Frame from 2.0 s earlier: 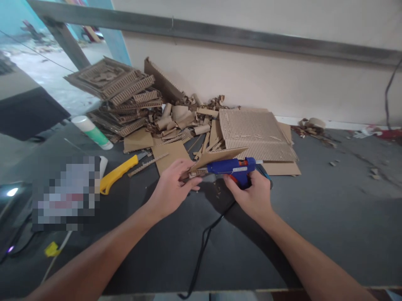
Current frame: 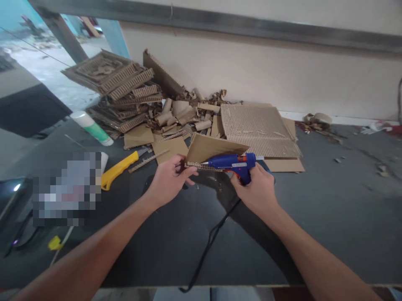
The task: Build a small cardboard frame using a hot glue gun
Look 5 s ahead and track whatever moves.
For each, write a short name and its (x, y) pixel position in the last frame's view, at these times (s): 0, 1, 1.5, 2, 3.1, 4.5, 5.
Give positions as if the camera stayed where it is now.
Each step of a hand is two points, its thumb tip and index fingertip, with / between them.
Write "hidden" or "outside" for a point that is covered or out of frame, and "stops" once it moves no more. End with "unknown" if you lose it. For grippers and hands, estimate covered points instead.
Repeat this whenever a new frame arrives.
blue hot glue gun: (234, 164) (238, 161) (242, 159) (248, 155) (253, 151) (239, 158) (241, 158)
small cardboard panel with glued edge: (213, 150) (208, 147) (204, 144) (199, 140) (192, 134) (209, 187) (209, 187)
narrow cardboard strip: (149, 161) (149, 161) (149, 161) (149, 161) (149, 161) (151, 156) (180, 167)
left hand: (198, 167)/(192, 166) (193, 161)/(187, 158) (191, 159)/(185, 155) (186, 156)/(181, 153) (186, 155)/(182, 152) (155, 158)/(156, 156) (182, 172)/(180, 169)
right hand: (237, 173)/(235, 162) (242, 171)/(240, 164) (244, 170)/(243, 162) (250, 168)/(250, 164) (242, 158)/(252, 169) (233, 166)/(234, 169) (233, 166)/(240, 176)

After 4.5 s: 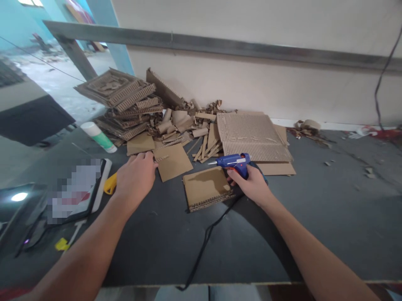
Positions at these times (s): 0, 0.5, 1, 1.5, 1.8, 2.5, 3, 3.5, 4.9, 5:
blue hot glue gun: (234, 162) (235, 162) (237, 161) (219, 168) (223, 167) (231, 198) (259, 156) (260, 153) (235, 170) (240, 168)
small cardboard panel with glued edge: (207, 187) (207, 187) (209, 202) (206, 202) (206, 202) (206, 202) (209, 191) (213, 185) (205, 167) (203, 171)
narrow cardboard strip: (153, 161) (180, 172) (195, 183) (179, 172) (187, 179) (188, 181) (201, 188) (202, 197) (184, 172) (183, 170)
left hand: (156, 163)/(157, 162) (182, 176)/(180, 174) (196, 200)/(197, 185) (190, 181)/(187, 177) (191, 191)/(187, 180) (193, 187)/(188, 183) (203, 196)/(199, 187) (182, 185)/(197, 189) (184, 172)/(185, 161) (182, 170)/(184, 159)
right hand: (228, 170)/(230, 173) (228, 170)/(235, 179) (231, 169)/(236, 176) (220, 177)/(227, 171) (223, 175)/(230, 175) (229, 201)/(228, 199) (258, 164)/(241, 170) (259, 162)/(241, 167) (232, 176)/(233, 178) (237, 174)/(237, 175)

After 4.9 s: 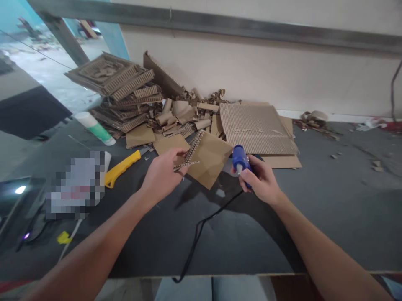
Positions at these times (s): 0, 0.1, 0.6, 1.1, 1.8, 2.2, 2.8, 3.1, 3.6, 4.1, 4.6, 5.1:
blue hot glue gun: (241, 163) (247, 160) (246, 152) (229, 159) (234, 159) (220, 172) (213, 177) (212, 178) (216, 176) (220, 175) (226, 172) (228, 171)
small cardboard panel with glued edge: (208, 160) (206, 164) (210, 174) stops
narrow cardboard strip: (186, 165) (185, 163) (190, 167) (174, 153) (156, 155) (189, 165) stops
left hand: (187, 165)/(187, 154) (184, 163)/(186, 152) (183, 162)/(196, 157) (176, 152)/(180, 151) (175, 147)/(177, 147) (192, 166)/(187, 175) (193, 177)/(188, 176) stops
right hand: (238, 169)/(238, 171) (243, 167)/(243, 168) (241, 158)/(244, 162) (228, 166)/(235, 171) (230, 169)/(240, 170) (219, 181)/(232, 176) (218, 185)/(224, 183) (220, 184)/(223, 183) (225, 182)/(227, 182) (230, 180)/(231, 180) (235, 178)/(240, 178) (237, 178)/(242, 177)

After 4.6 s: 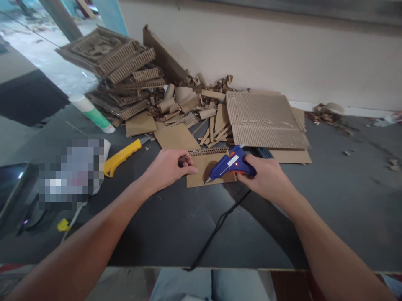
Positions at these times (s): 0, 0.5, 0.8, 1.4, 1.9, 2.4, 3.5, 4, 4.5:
blue hot glue gun: (230, 165) (232, 163) (233, 163) (237, 163) (241, 164) (246, 164) (256, 164) (261, 163) (264, 162)
right hand: (240, 171)/(244, 171) (241, 171)/(246, 171) (241, 171)/(246, 171) (246, 172)/(251, 173) (251, 172)/(255, 173) (255, 172)/(261, 172) (265, 172)/(271, 173) (268, 172)/(275, 173) (273, 171)/(276, 171)

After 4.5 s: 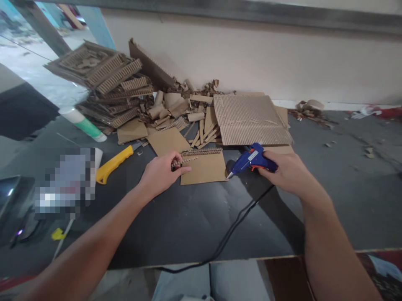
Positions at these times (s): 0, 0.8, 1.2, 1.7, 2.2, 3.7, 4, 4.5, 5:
blue hot glue gun: (251, 160) (255, 144) (244, 156) (232, 172) (232, 171) (228, 169) stops
narrow cardboard strip: (185, 161) (187, 163) (197, 169) (204, 177) stops
left hand: (190, 167)/(179, 164) (188, 167)/(187, 161) (189, 170)/(197, 169) (197, 182)/(199, 178) (183, 184)/(187, 182) (184, 183)/(189, 185) (183, 183)/(189, 185) (184, 185)/(189, 186) (181, 187)/(187, 185)
right hand: (260, 167)/(263, 166) (244, 159)/(255, 154) (231, 171)/(240, 171) (226, 180)/(232, 179) (229, 179)/(230, 176) (227, 178)/(235, 178) (226, 178)/(233, 177) stops

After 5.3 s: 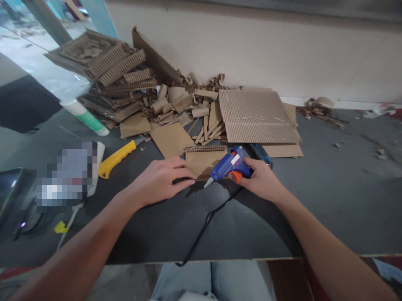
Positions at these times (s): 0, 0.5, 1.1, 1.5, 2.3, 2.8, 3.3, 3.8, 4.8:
blue hot glue gun: (229, 166) (229, 166) (226, 160) (226, 160) (226, 159) (225, 159) (225, 158) (225, 158) (250, 147)
left hand: (192, 181)/(195, 180) (196, 180)/(202, 180) (197, 181)/(201, 181) (196, 180)/(202, 179) (197, 178)/(198, 180) (198, 178)/(198, 179) (197, 177)/(195, 176) (193, 176)/(186, 173) (180, 163)/(178, 166)
right hand: (230, 175)/(234, 174) (230, 175)/(233, 174) (223, 173)/(229, 168) (220, 174)/(231, 169) (221, 175)/(229, 167) (221, 175)/(230, 168) (221, 175)/(231, 169) (221, 175)/(231, 169) (237, 159)/(244, 162)

